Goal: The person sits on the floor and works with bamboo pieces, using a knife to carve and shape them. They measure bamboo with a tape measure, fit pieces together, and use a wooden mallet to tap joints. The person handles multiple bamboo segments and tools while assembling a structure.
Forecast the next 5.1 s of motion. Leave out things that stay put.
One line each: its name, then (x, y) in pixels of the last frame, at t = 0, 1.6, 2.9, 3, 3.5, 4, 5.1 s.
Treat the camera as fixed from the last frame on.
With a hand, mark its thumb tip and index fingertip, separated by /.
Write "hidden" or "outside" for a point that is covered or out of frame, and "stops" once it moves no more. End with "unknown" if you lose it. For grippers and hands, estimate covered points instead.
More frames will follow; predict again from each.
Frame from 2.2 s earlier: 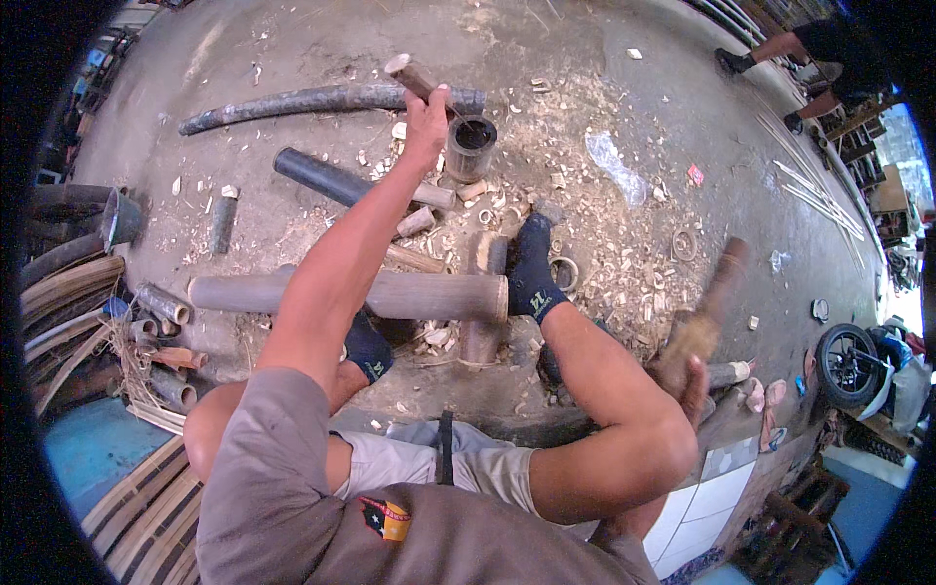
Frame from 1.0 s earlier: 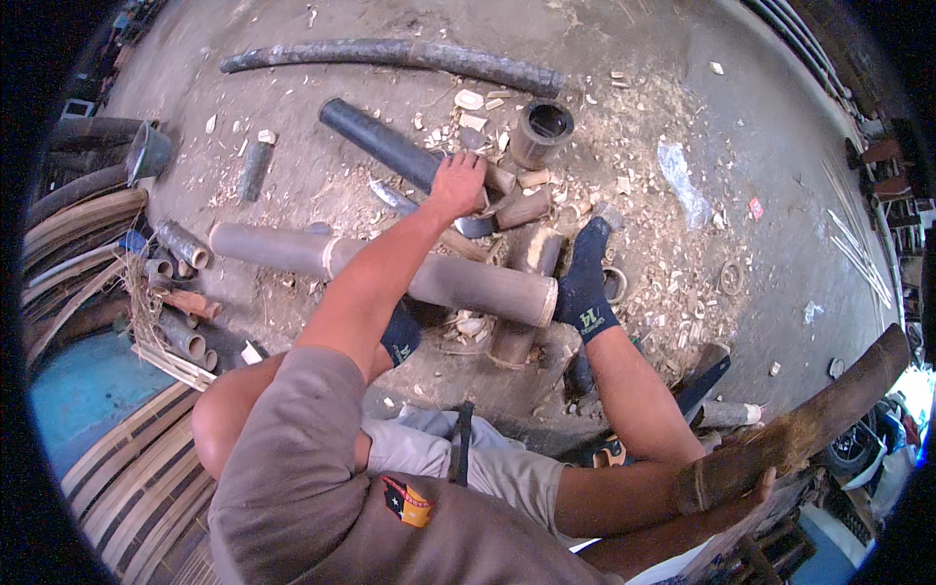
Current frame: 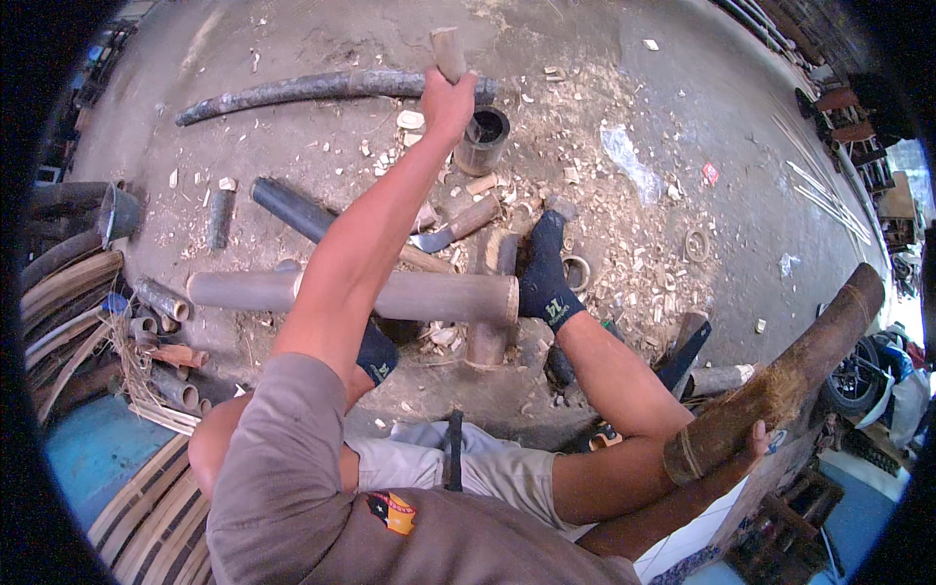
thick frayed bamboo mallet: (782, 383) (690, 439) (796, 475) (773, 489) (601, 421) (604, 390) (591, 464)
chisel with pale wooden handle: (452, 76) (582, 323) (576, 304) (576, 306) (570, 305) (557, 314) (571, 299)
left hand: (474, 73)/(448, 72) (587, 340)/(579, 315) (573, 323)/(567, 296) (579, 323)/(572, 298) (572, 318)/(561, 300) (562, 322)/(552, 305) (574, 315)/(563, 295)
right hand: (759, 427)/(743, 393) (633, 491)/(654, 449) (728, 476)/(727, 439) (677, 466)/(690, 435) (647, 444)/(651, 417) (639, 437)/(641, 408) (567, 521)/(581, 484)

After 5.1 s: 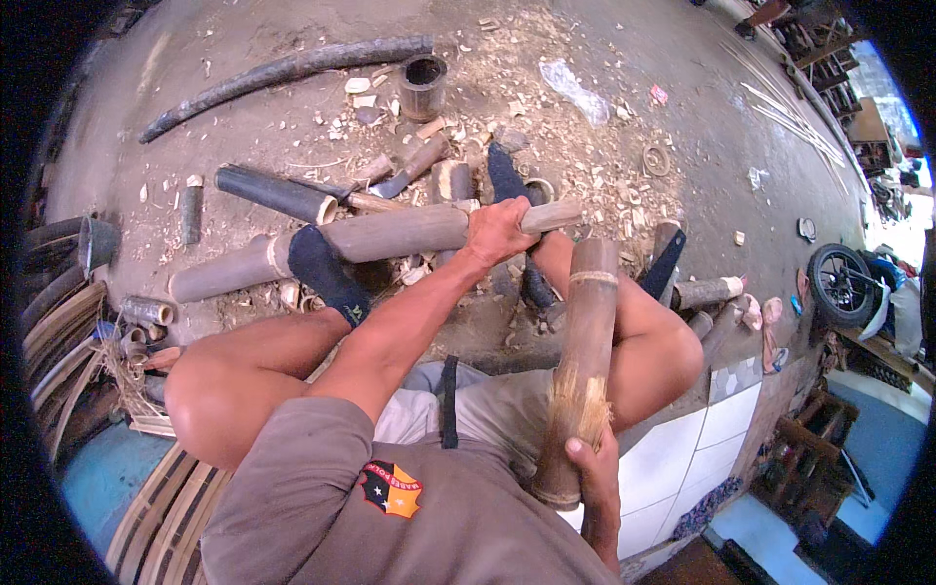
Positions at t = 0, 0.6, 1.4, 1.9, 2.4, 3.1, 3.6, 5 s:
thick frayed bamboo mallet: (582, 373) (592, 346) (613, 270) (588, 235) (592, 220) (536, 240) (476, 185) (71, 205)
chisel with pale wooden handle: (532, 219) (543, 227) (452, 73) (372, 58) (349, 73) (356, 212) (365, 210) (388, 212)
left hand: (538, 234)/(523, 216) (551, 241)/(531, 226) (468, 70)/(446, 77) (392, 43)/(376, 45) (370, 62)/(360, 68) (365, 192)/(367, 202) (384, 196)/(386, 208) (404, 201)/(404, 197)
right hand: (569, 438)/(578, 401) (587, 398)/(593, 375) (596, 328)/(607, 299) (575, 289)/(588, 264) (541, 296)/(568, 264) (513, 310)/(542, 263) (479, 283)/(519, 197) (164, 241)/(119, 154)

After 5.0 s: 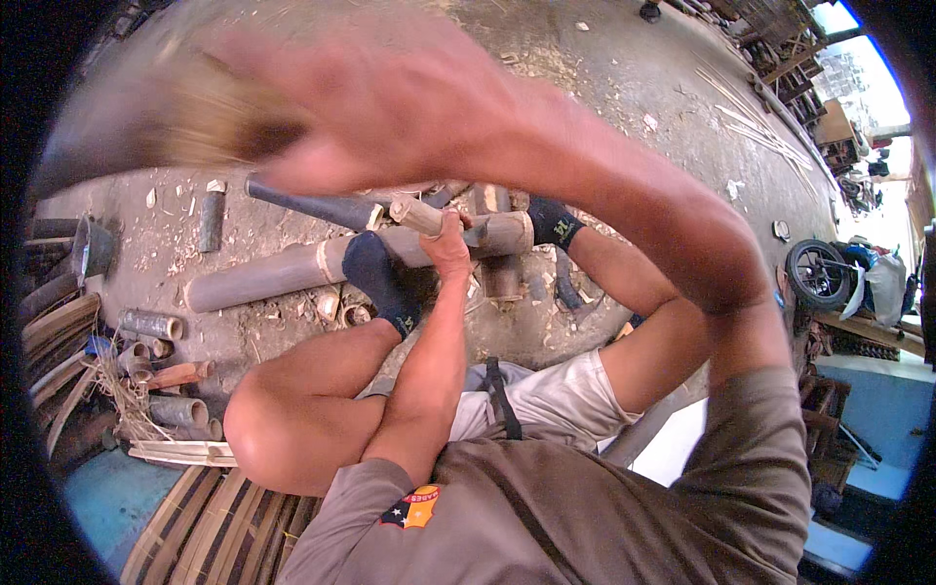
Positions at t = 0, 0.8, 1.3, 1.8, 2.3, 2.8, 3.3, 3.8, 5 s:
thick frayed bamboo mallet: (161, 117) (403, 192) (491, 149) (675, 195) (697, 242) (666, 220) (663, 220) (682, 248) (700, 256)
chisel with pale wooden handle: (433, 222) (439, 229) (434, 229) (554, 216) (476, 164) (409, 76) (437, 64) (588, 248) (591, 238)
left hand: (450, 212)/(447, 209) (447, 211)/(437, 201) (457, 213)/(455, 215) (577, 222)/(562, 204) (506, 161)/(496, 173) (431, 62)/(426, 73) (456, 63)/(445, 70) (589, 261)/(593, 233) (597, 251)/(589, 221)
right hand: (292, 191)/(249, 81) (451, 205)/(394, 152) (550, 220)/(541, 146) (669, 267)/(691, 227) (680, 299)/(693, 276) (638, 281)/(652, 267) (645, 277)/(655, 259) (667, 299)/(656, 285) (666, 315)/(675, 294)

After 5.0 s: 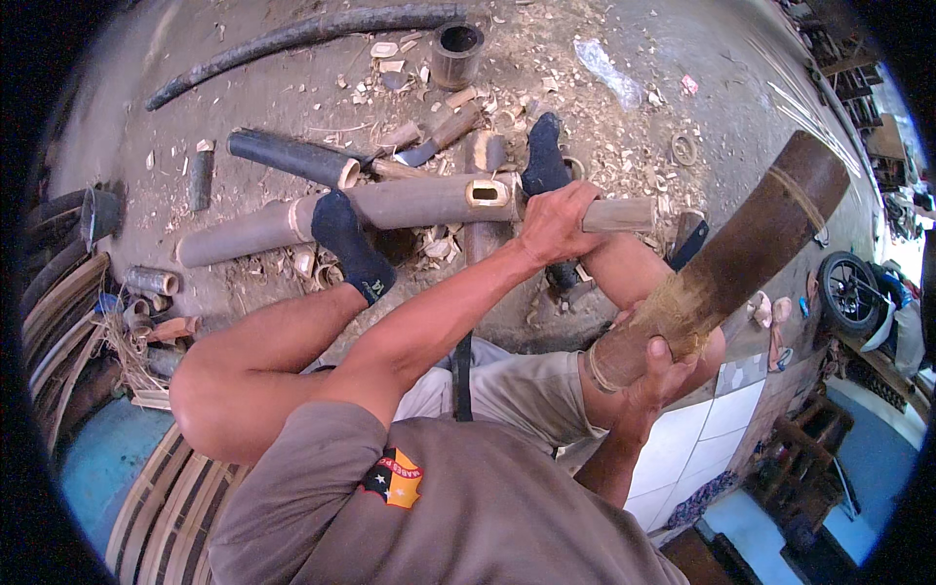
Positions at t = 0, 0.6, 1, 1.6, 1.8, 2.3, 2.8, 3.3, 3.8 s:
thick frayed bamboo mallet: (720, 271) (701, 260) (710, 266) (722, 271) (727, 274) (705, 254) (681, 216) (700, 243) (690, 272)
chisel with pale wooden handle: (594, 216) (585, 204) (581, 202) (581, 205) (581, 206) (507, 49) (435, 14) (592, 182) (584, 206)
right hand: (658, 338)/(682, 307) (652, 327)/(667, 298) (657, 335)/(678, 303) (666, 349)/(682, 301) (663, 341)/(683, 308) (639, 319)/(666, 296) (633, 281)/(657, 258) (638, 313)/(655, 283) (634, 336)/(649, 305)

